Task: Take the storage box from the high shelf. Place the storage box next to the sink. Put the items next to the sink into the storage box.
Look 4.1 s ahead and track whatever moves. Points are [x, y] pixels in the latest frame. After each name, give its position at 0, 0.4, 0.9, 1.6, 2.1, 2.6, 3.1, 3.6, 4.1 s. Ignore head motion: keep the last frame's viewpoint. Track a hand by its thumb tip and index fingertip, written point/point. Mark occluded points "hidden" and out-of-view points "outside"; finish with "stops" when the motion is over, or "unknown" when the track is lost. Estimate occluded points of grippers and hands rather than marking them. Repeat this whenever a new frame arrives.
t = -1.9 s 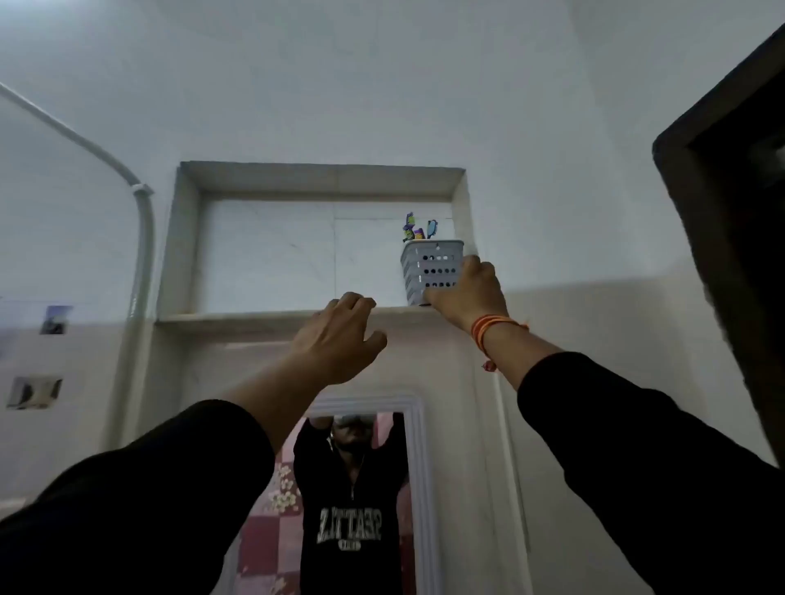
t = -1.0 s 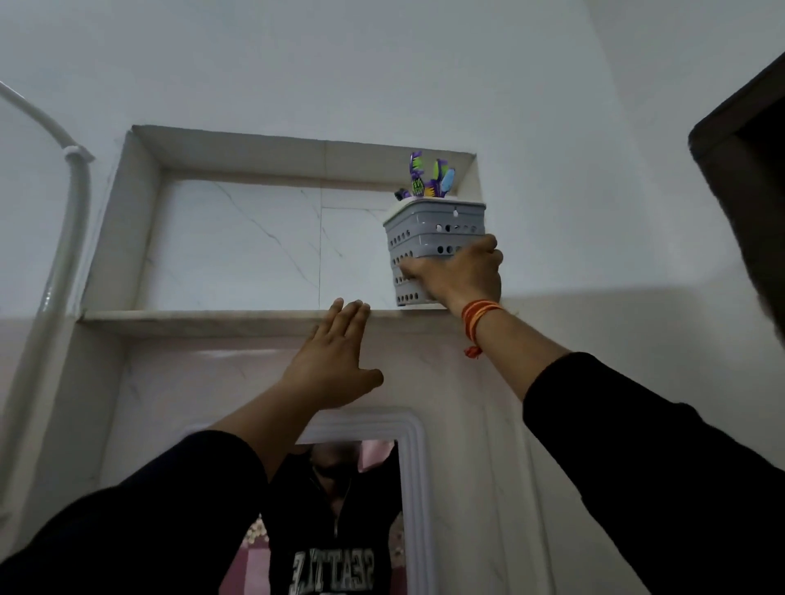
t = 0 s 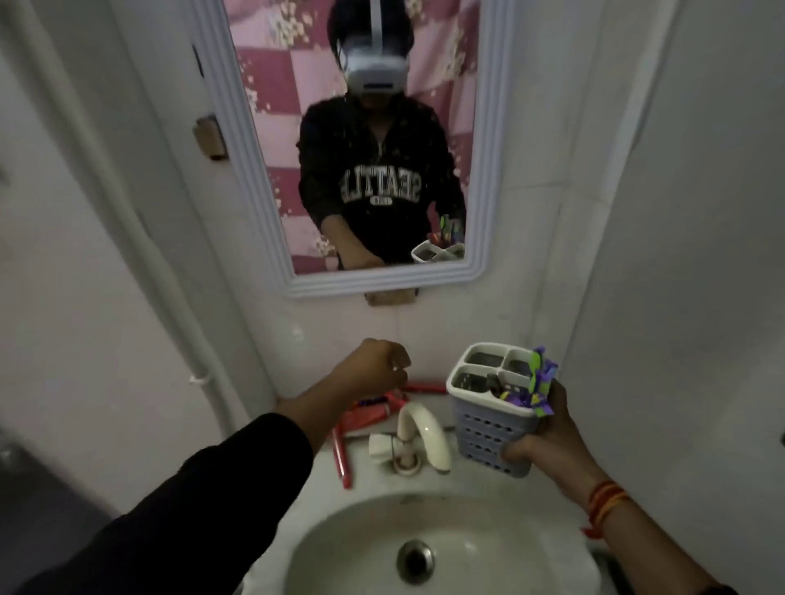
gray perforated toothbrush holder box: [495, 407] [492, 451] [483, 447] [485, 452] [485, 441] [483, 443] [488, 456] [483, 443] [483, 443]
small red toothpaste tube: [397, 401] [397, 401] [442, 379] [500, 420] [476, 440] [467, 449] hidden hidden hidden
red toothpaste tube with white cap: [364, 417] [364, 417] [364, 417] [364, 417] [363, 409] [413, 375] [468, 432] [468, 446] [468, 445]
long red toothpaste tube: [341, 455] [341, 455] [341, 455] [341, 455] [341, 455] [341, 455] [341, 455] [341, 455] [359, 451]
left hand: [399, 378]/[404, 367] [402, 399]/[415, 388] [413, 393]/[418, 382] [484, 418]/[471, 415] [389, 412]/[388, 404] [425, 371]/[428, 350] [473, 423]/[497, 412] [402, 383]/[395, 390] [361, 438]/[355, 439]
right hand: [506, 458]/[520, 379] [498, 507]/[505, 450] [484, 494]/[500, 443] [480, 496]/[497, 441] [476, 486]/[501, 432] [476, 493]/[497, 446] stops

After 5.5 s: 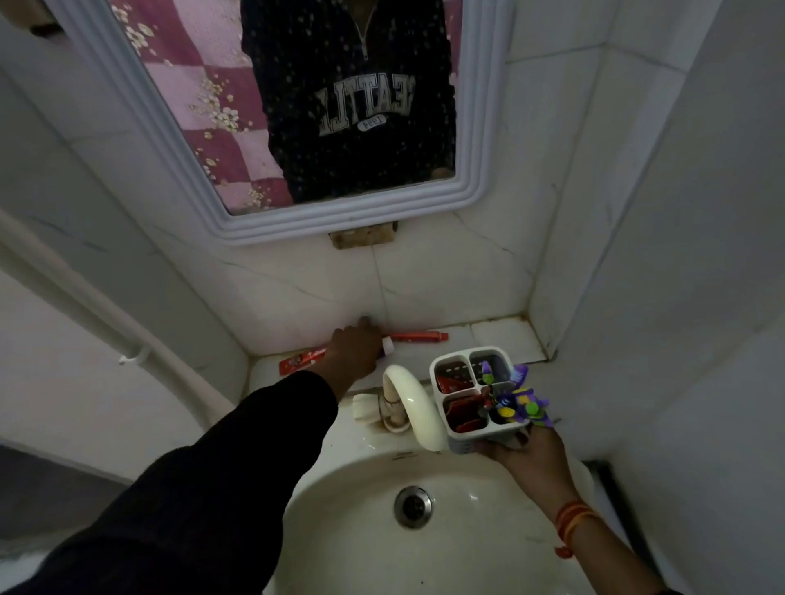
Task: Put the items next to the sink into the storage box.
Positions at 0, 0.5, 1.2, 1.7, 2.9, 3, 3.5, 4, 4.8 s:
red and purple toothpaste tube: [365, 350] [414, 337] [456, 372] stops
slim red toothpaste tube: [418, 336] [418, 336] [418, 336] [418, 336] [418, 336] [418, 336] [425, 344] [509, 337] hidden
left hand: [370, 358]/[372, 337] [441, 342]/[441, 317] [457, 353]/[444, 339] [458, 355]/[439, 336] [413, 331]/[400, 331] [384, 336]/[380, 332] [402, 348]/[399, 341] [495, 326]/[491, 312] [329, 357]/[338, 341]

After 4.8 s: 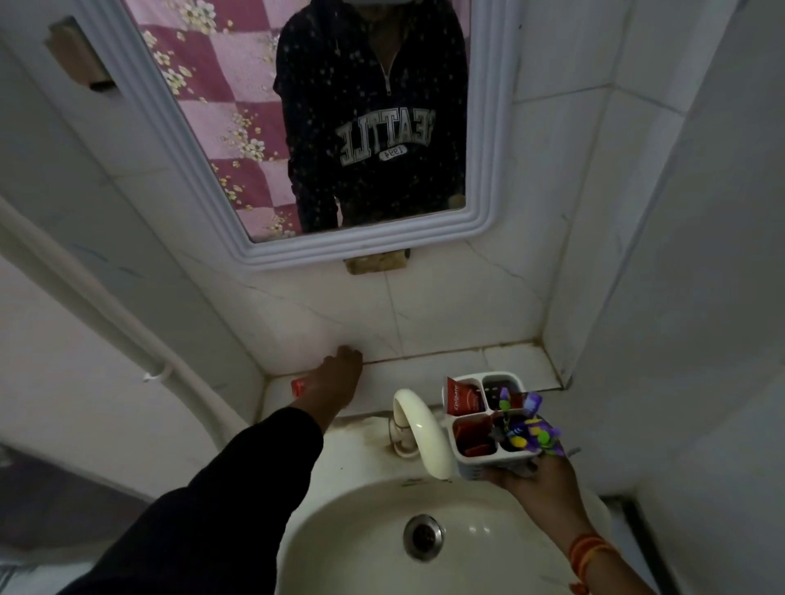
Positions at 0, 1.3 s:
flattened red toothpaste tube: [307, 384] [485, 375]
left hand: [341, 378]/[350, 363] [483, 337]/[456, 360]

